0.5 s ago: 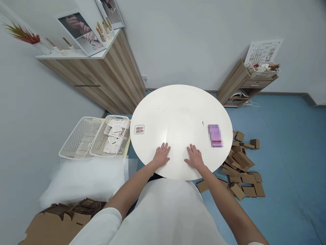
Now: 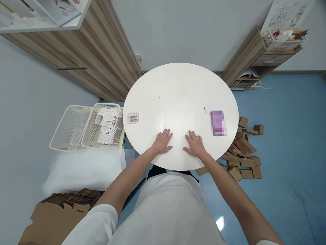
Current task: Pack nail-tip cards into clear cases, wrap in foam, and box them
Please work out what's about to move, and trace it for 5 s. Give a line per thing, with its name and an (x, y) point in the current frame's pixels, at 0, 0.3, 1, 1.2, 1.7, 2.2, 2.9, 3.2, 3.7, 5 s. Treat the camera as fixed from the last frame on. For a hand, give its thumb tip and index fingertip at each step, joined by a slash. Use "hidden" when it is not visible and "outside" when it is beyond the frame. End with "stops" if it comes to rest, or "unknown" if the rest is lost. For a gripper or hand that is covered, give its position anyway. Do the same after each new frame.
white foam sheet: (178, 129) (177, 128) (177, 128) (177, 128) (177, 128) (177, 128) (177, 128) (177, 128) (177, 128) (177, 140)
clear case of nail tips: (133, 118) (133, 118) (133, 118) (133, 118) (133, 119) (142, 121) (177, 140) (176, 144) (176, 144) (179, 153)
left hand: (172, 147)/(172, 134) (174, 145)/(174, 131) (167, 136)/(165, 126) (148, 126)/(143, 118) (134, 119)/(128, 112) (140, 122)/(135, 114) (173, 146)/(173, 134) (174, 152)/(174, 140) (170, 156)/(175, 144) (174, 158)/(177, 153)
right hand: (184, 148)/(186, 136) (183, 144)/(184, 134) (174, 131)/(175, 127) (154, 125)/(153, 120) (134, 122)/(134, 115) (145, 126)/(144, 119) (182, 147)/(180, 140) (183, 152)/(180, 145) (184, 151)/(179, 144) (186, 158)/(181, 154)

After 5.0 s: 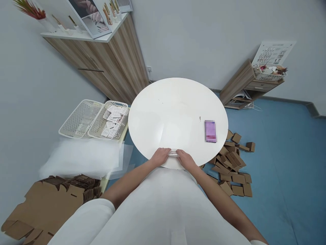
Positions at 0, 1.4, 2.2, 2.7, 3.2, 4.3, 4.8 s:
left hand: (168, 156)/(172, 153) (170, 146)/(173, 145) (172, 157)/(174, 151) (169, 144)/(170, 140) (163, 139)/(162, 136) (170, 156)/(174, 144) (167, 153)/(157, 144)
right hand: (179, 157)/(175, 154) (180, 148)/(178, 143) (178, 157)/(176, 152) (178, 143)/(177, 139) (185, 140)/(185, 136) (177, 145)/(174, 143) (175, 150)/(175, 142)

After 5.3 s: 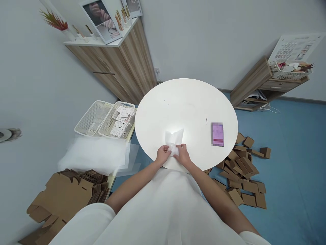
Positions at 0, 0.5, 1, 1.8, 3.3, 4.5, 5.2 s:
white foam sheet: (174, 143) (175, 142) (176, 143) (175, 145) (175, 143) (143, 120) (142, 120)
left hand: (170, 151)/(169, 148) (175, 164)/(179, 156) (172, 155)/(176, 146) (173, 154)/(174, 151) (171, 150)/(173, 145) (139, 130)/(138, 123) (139, 130)/(138, 124)
right hand: (175, 156)/(176, 147) (176, 149)/(176, 147) (179, 152)/(175, 144) (178, 154)/(176, 153) (177, 151)/(178, 145) (140, 127)/(145, 122) (141, 128)/(147, 122)

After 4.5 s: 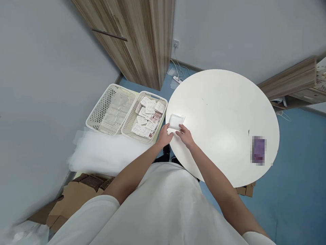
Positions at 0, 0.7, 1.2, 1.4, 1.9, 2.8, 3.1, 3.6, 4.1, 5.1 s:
brown cardboard mailer box: (74, 203) (74, 203) (74, 203) (74, 203) (74, 203) (74, 203) (110, 188) (112, 187) (110, 187) (104, 194)
left hand: (171, 133)/(169, 123) (173, 135)/(170, 125) (174, 142)/(172, 134) (177, 145)/(176, 137) (174, 164)/(170, 154) outside/(101, 236) outside/(100, 238) outside/(100, 237) (111, 242)/(106, 230) outside
right hand: (176, 132)/(179, 124) (178, 134)/(182, 125) (200, 144)/(202, 137) (201, 145)/(200, 138) (187, 155)/(184, 151) (133, 206)/(125, 195) (127, 208)/(119, 196) (122, 206)/(116, 195) (113, 207)/(108, 193) (107, 240)/(112, 221)

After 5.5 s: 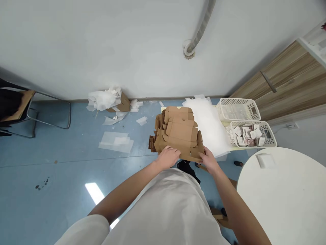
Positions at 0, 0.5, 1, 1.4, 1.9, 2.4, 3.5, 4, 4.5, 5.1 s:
brown cardboard mailer box: (180, 139) (184, 141) (219, 157) (275, 202) (303, 244) (292, 237) (280, 225) (285, 227) (284, 227) (281, 225)
left hand: (179, 156)/(180, 158) (160, 152)/(158, 146) (195, 157)/(195, 149) (246, 192)/(245, 179) (276, 225)/(276, 211) (262, 206)/(268, 203) (251, 208)/(256, 212) (255, 218)/(269, 215) (255, 213)/(278, 216) (253, 213)/(278, 217)
right hand: (198, 153)/(198, 145) (207, 160)/(209, 148) (238, 186)/(246, 174) (289, 243)/(302, 234) outside outside outside/(302, 244) outside outside (260, 235)/(281, 231)

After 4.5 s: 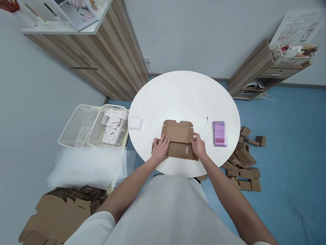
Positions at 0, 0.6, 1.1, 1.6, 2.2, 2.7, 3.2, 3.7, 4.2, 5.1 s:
brown cardboard mailer box: (177, 141) (176, 141) (173, 140) (173, 141) (173, 142) (172, 142) (172, 142) (171, 144) (168, 146) (171, 146)
left hand: (167, 157)/(171, 139) (167, 157)/(172, 140) (154, 153)/(151, 144) (156, 150)/(156, 150) (163, 153)/(159, 147) (161, 151)/(160, 149) (160, 152)/(159, 151) (161, 154)/(157, 147) (162, 165)/(160, 141) (164, 166)/(164, 143)
right hand: (193, 140)/(193, 134) (183, 158)/(181, 141) (181, 158)/(178, 141) (181, 159)/(177, 141) (180, 159)/(176, 141) (179, 163)/(176, 141) (179, 162)/(176, 142) (178, 163)/(176, 143) (179, 162)/(186, 144) (184, 160)/(185, 155)

